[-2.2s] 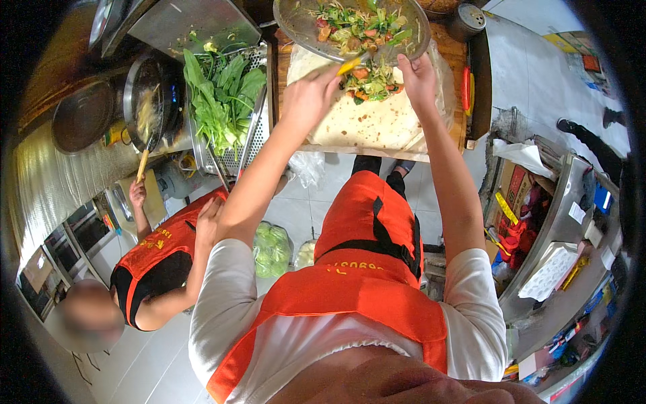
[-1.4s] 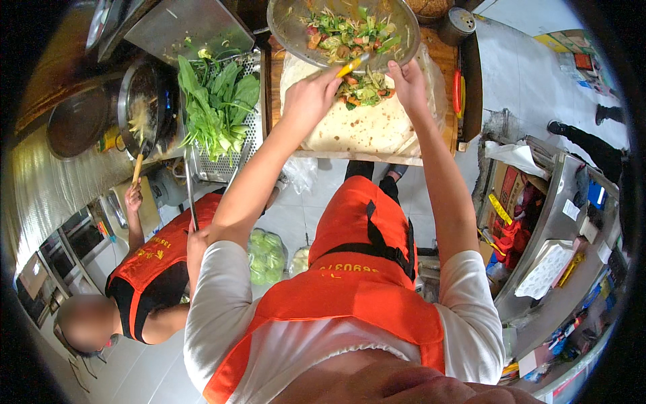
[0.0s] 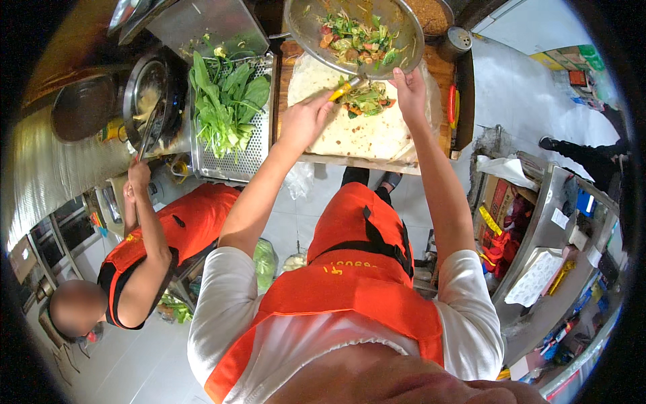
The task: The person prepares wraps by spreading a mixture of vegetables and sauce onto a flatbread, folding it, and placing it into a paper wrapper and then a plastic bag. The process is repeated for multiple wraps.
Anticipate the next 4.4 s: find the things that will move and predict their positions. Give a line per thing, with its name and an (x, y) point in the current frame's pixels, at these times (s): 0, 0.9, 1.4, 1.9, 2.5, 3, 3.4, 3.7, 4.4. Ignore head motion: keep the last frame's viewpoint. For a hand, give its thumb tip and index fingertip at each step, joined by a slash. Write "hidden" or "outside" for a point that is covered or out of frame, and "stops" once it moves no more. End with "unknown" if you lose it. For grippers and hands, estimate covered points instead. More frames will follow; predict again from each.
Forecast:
steel mixing bowl: (354, 33) outside outside outside stops
yellow-handled spoon: (344, 89) (310, 86) (319, 99) (322, 96) (301, 12) (357, 64) (355, 62) (312, 74) outside
left hand: (332, 104)/(331, 92) (308, 103)/(306, 95) (315, 125)/(312, 109) (316, 121)/(313, 105) (298, 19)/(293, 20) (347, 74)/(348, 65) (341, 71)/(342, 65) (298, 79)/(299, 78) outside
right hand: (396, 69)/(395, 63) (428, 24)/(425, 25) (418, 8)/(415, 10) (424, 32)/(423, 31) (412, 154)/(418, 144) (396, 165)/(401, 150) (392, 170)/(393, 156) (393, 170)/(393, 154) (395, 163)/(393, 149)

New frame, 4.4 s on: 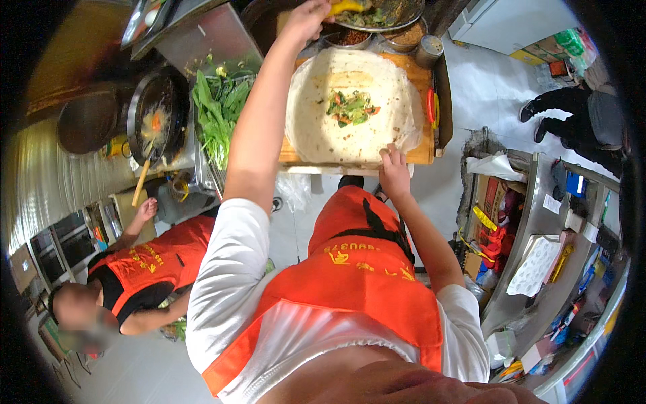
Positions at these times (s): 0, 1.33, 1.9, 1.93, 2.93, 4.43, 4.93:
round flatbread wrap: (351, 107) (351, 110) (354, 98) (352, 95) (355, 137) (371, 114) (351, 113)
left hand: (322, 7)/(325, 4) (324, 143)/(328, 144) (342, 89)/(337, 80) (346, 92)/(341, 81) (349, 148)/(353, 132) (352, 124)/(348, 110) (349, 122)/(347, 107)
right hand: (385, 166)/(382, 153) (386, 153)/(389, 151) (364, 89)/(366, 78) (360, 91)/(362, 79) (361, 149)/(357, 131) (397, 112)/(399, 118) (356, 125)/(353, 108)

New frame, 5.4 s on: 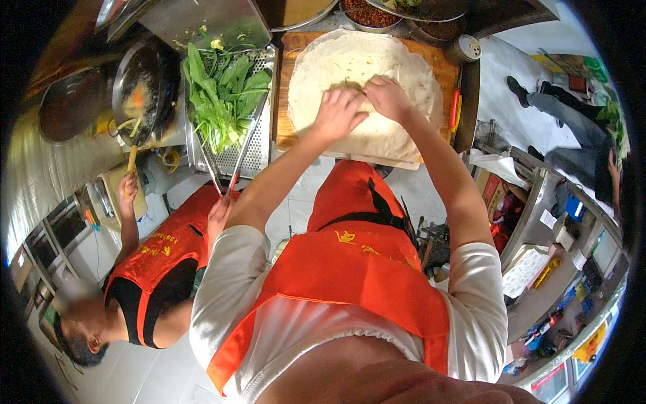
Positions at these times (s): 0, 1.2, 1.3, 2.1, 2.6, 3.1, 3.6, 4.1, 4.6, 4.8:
round flatbread wrap: (361, 95) (376, 114) (400, 150) (504, 262) (503, 266) (512, 262) hidden hidden hidden hidden
left hand: (364, 110)/(362, 93) (371, 124)/(386, 106) (392, 158)/(412, 146) (505, 253)/(509, 264) (503, 259)/(509, 268) (513, 257)/(514, 254) (512, 255)/(515, 257) (526, 239)/(524, 234) (507, 265)/(515, 268) (505, 256)/(512, 262)
right hand: (367, 93)/(366, 87) (378, 124)/(382, 111) (400, 162)/(405, 150) (495, 262)/(507, 267) (497, 265)/(503, 265) (508, 268)/(513, 265) (507, 260)/(518, 261) (506, 261)/(514, 263) (510, 263)/(518, 273) (505, 259)/(517, 262)

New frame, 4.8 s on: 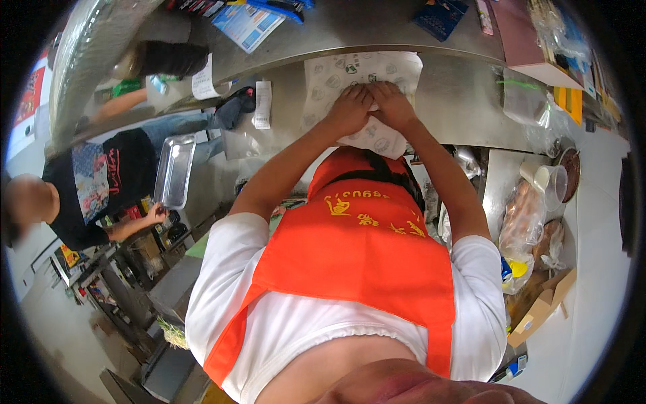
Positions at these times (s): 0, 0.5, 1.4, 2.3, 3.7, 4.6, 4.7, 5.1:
printed paper wrapper: (365, 86) (371, 91) (373, 80) (370, 78) (453, 48) hidden hidden hidden
left hand: (366, 115)/(371, 91) (369, 105)/(370, 89) (381, 98)/(375, 82) (361, 83)/(359, 66) (333, 218)/(324, 208) (298, 293)/(296, 289) (304, 296)/(301, 292) (287, 312)/(285, 309)
right hand: (370, 112)/(365, 87) (375, 107)/(373, 86) (385, 91)/(379, 76) (378, 85)/(370, 68) (460, 64)/(464, 45) (233, 283)/(231, 274) (209, 284)/(212, 273) (220, 278)/(220, 270)

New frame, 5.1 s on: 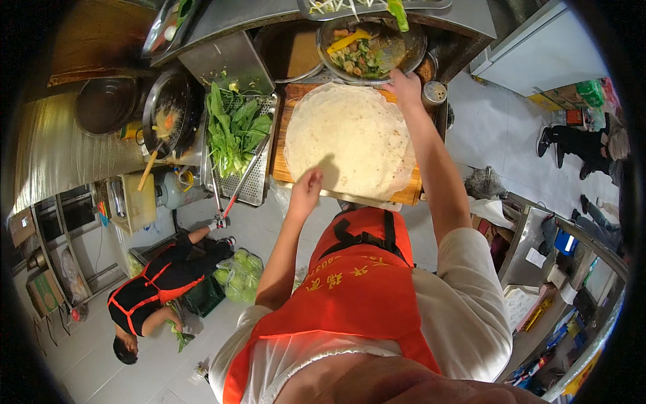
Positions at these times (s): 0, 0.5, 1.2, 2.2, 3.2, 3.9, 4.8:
steel mixing bowl: (370, 46) (338, 107) (343, 111) (349, 91) stops
yellow-handled spoon: (347, 41) (329, 86) (340, 134) (349, 106) (346, 115) (342, 99) (341, 98)
left hand: (318, 177)/(317, 169) (317, 112)/(314, 99) (326, 150)/(330, 137) (330, 118)/(335, 106) (329, 131)/(335, 116) (328, 116)/(336, 105) (325, 117)/(332, 102)
right hand: (393, 70)/(396, 69) (370, 148)/(370, 138) (366, 152)/(365, 147) (375, 126)/(376, 123) stops

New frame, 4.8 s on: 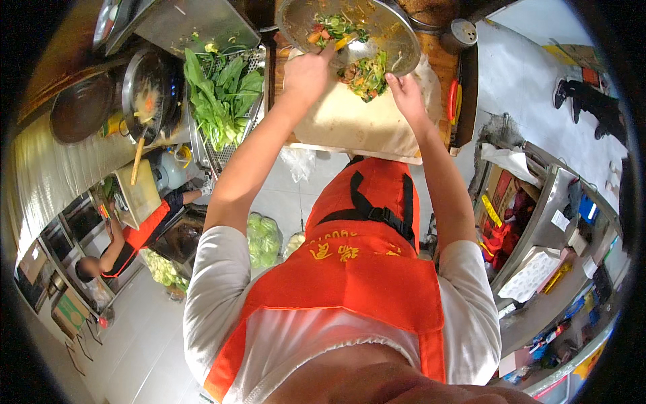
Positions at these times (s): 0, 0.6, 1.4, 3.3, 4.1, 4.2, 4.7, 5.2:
steel mixing bowl: (349, 33) (352, 34) (355, 31) (353, 34) (357, 11) (352, 10) (360, 8) outside
yellow-handled spoon: (344, 41) (352, 70) (357, 14) (373, 64) (343, 57) (337, 51) (355, 83) (319, 75)
left hand: (327, 64)/(333, 47) (329, 84)/(339, 71) (354, 40)/(350, 26) (346, 69)/(357, 60) (327, 79)/(331, 62) (330, 72)/(335, 56) (342, 98)/(346, 82) (311, 94)/(309, 82)
right hand: (388, 73)/(391, 70) (389, 72)/(389, 68) (389, 74)/(390, 74) (388, 73)/(392, 74) (397, 58)/(398, 56) (396, 57)/(397, 54) (399, 57)/(399, 52) outside

